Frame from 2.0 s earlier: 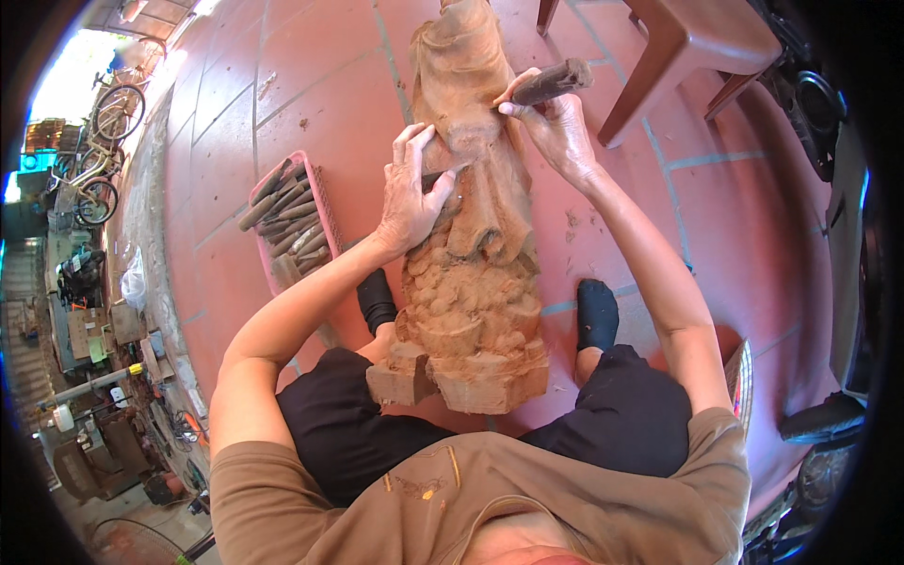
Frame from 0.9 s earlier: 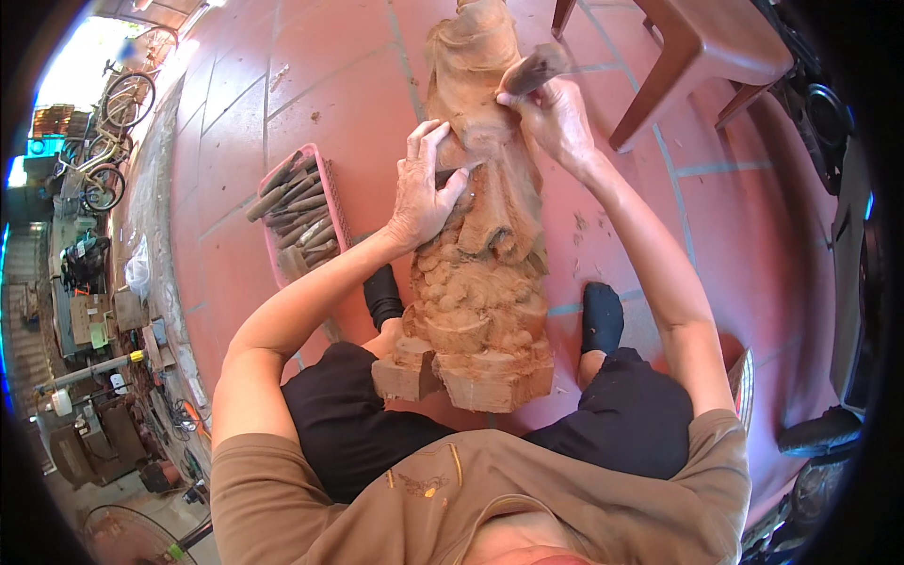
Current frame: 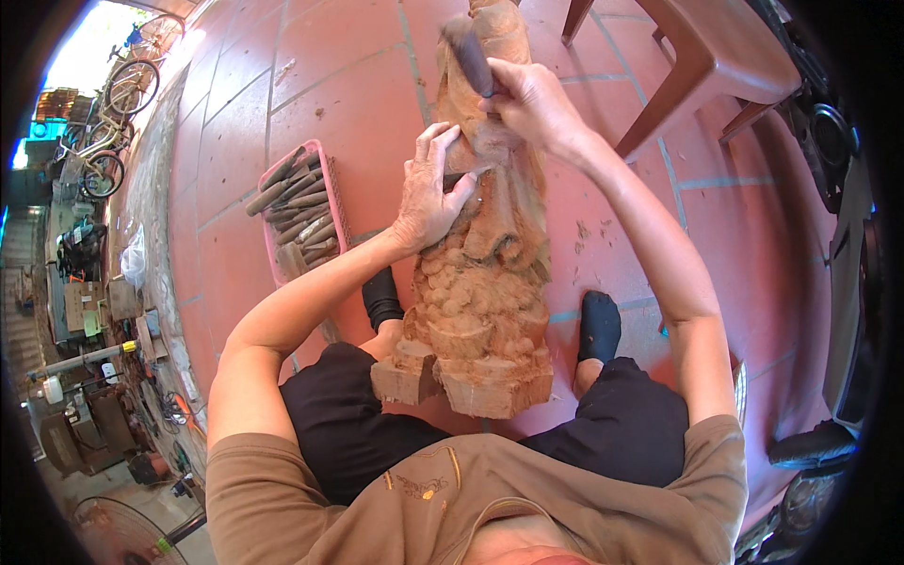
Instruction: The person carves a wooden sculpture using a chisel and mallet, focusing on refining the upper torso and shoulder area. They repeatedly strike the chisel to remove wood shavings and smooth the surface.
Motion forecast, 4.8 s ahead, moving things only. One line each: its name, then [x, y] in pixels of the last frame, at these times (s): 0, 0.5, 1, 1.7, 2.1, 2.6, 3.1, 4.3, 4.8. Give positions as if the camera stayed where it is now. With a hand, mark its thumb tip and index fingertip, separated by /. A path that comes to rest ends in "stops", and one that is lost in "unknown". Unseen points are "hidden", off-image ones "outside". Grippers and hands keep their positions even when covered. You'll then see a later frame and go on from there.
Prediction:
wood-handled chisel: [472, 62] [505, 52] [411, 72] [397, 60] [416, 45] [420, 51] [430, 59] [428, 56] [430, 65]
carved wooden statue: [483, 226] [482, 225] [477, 214] [480, 217] [483, 205] [478, 210] stops
left hand: [469, 177]/[455, 128] [470, 177]/[453, 129] [447, 81]/[445, 64] [429, 62]/[429, 64] [450, 48]/[447, 52] [455, 55]/[450, 63] [462, 61]/[457, 68] [456, 60]/[454, 65] [462, 68]/[456, 75]
right hand: [490, 95]/[486, 80] [499, 99]/[496, 86] [438, 96]/[425, 83] [479, 103]/[486, 90] [523, 146]/[539, 132] [502, 166]/[520, 146] [505, 165]/[518, 149] [493, 161]/[526, 131] [487, 171]/[527, 126]

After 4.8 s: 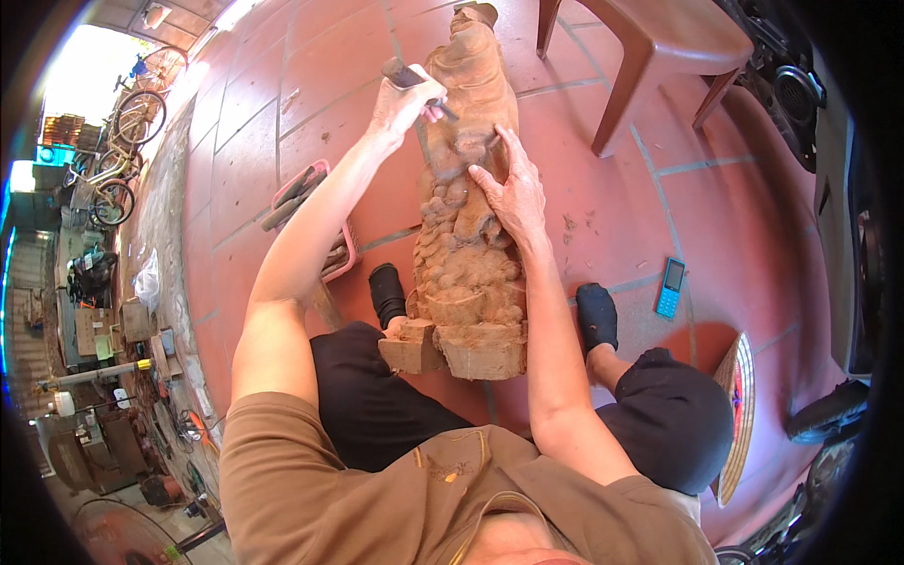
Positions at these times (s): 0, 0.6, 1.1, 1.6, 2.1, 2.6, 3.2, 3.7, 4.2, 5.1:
wood-handled chisel: [415, 85] [434, 72] [435, 81] [458, 71] [448, 67] [463, 73] [475, 117] [454, 107] stops
left hand: [442, 85]/[437, 91] [466, 77]/[459, 86] [466, 84]/[458, 90] [482, 86]/[471, 95] [482, 73]/[468, 91] [498, 82]/[478, 92] [502, 113]/[488, 108] [474, 115]/[470, 109] [482, 111]/[478, 108] [484, 106]/[474, 105]

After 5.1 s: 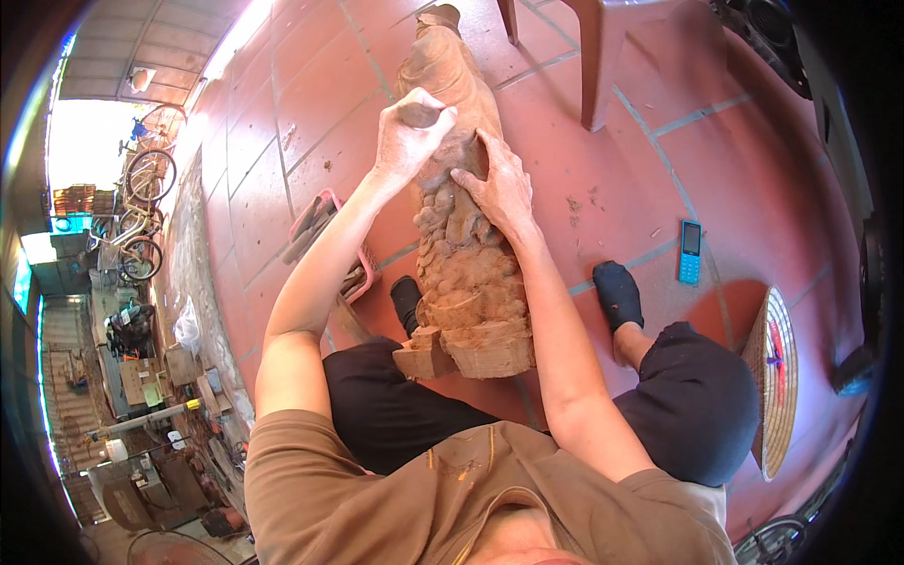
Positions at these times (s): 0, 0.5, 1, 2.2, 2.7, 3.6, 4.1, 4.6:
wood-handled chisel: [421, 117] [414, 102] [401, 105] [390, 98] [445, 131] [492, 116] [513, 139] [499, 178]
carved wooden statue: [463, 208] [466, 207] [462, 209] [463, 206] [457, 207] [457, 207] [466, 206] [447, 229]
left hand: [451, 109]/[442, 111] [446, 100]/[437, 109] [433, 99]/[425, 107] [422, 88]/[419, 100] [473, 144]/[454, 109] [410, 177]/[409, 161] [420, 292]/[421, 260] [438, 322]/[441, 286]
right hand: [454, 175]/[482, 133] [457, 174]/[487, 132] [455, 174]/[484, 134] [458, 168]/[483, 130] [442, 138]/[444, 108] [473, 117]/[474, 112] [478, 145]/[481, 139] [474, 175]/[479, 163]

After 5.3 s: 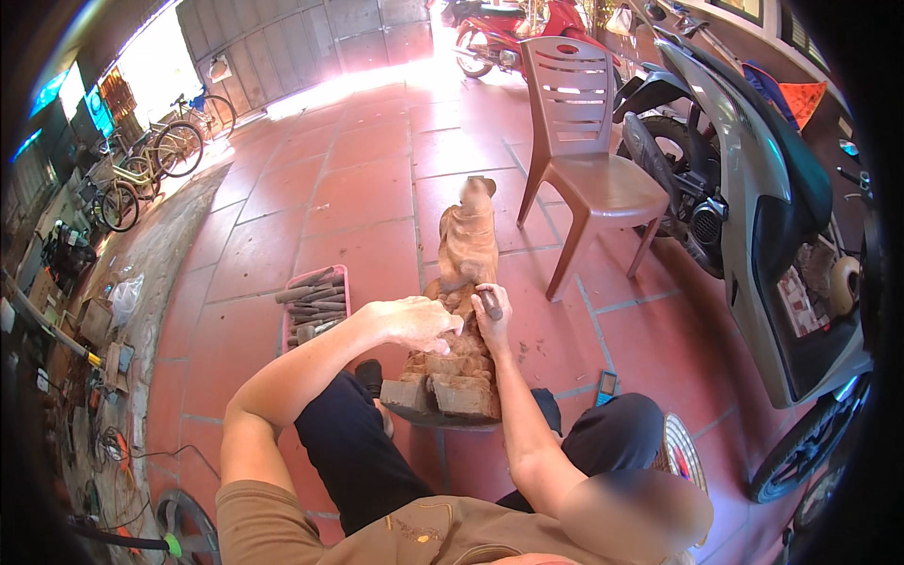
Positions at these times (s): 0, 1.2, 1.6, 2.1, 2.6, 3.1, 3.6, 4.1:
wood-handled chisel: [490, 304] [491, 304] [504, 299] [531, 264] [508, 267] [502, 266] [529, 275] [505, 290]
left hand: [445, 351]/[454, 331] [432, 355]/[440, 337] [433, 361]/[441, 344] [463, 377]/[477, 353] stops
right hand: [475, 296]/[481, 289] [477, 295]/[484, 287] [489, 290]/[494, 283] [514, 253]/[514, 250] [489, 263]/[492, 259] [485, 262]/[486, 256] [515, 262]/[516, 261] [487, 278]/[489, 273]

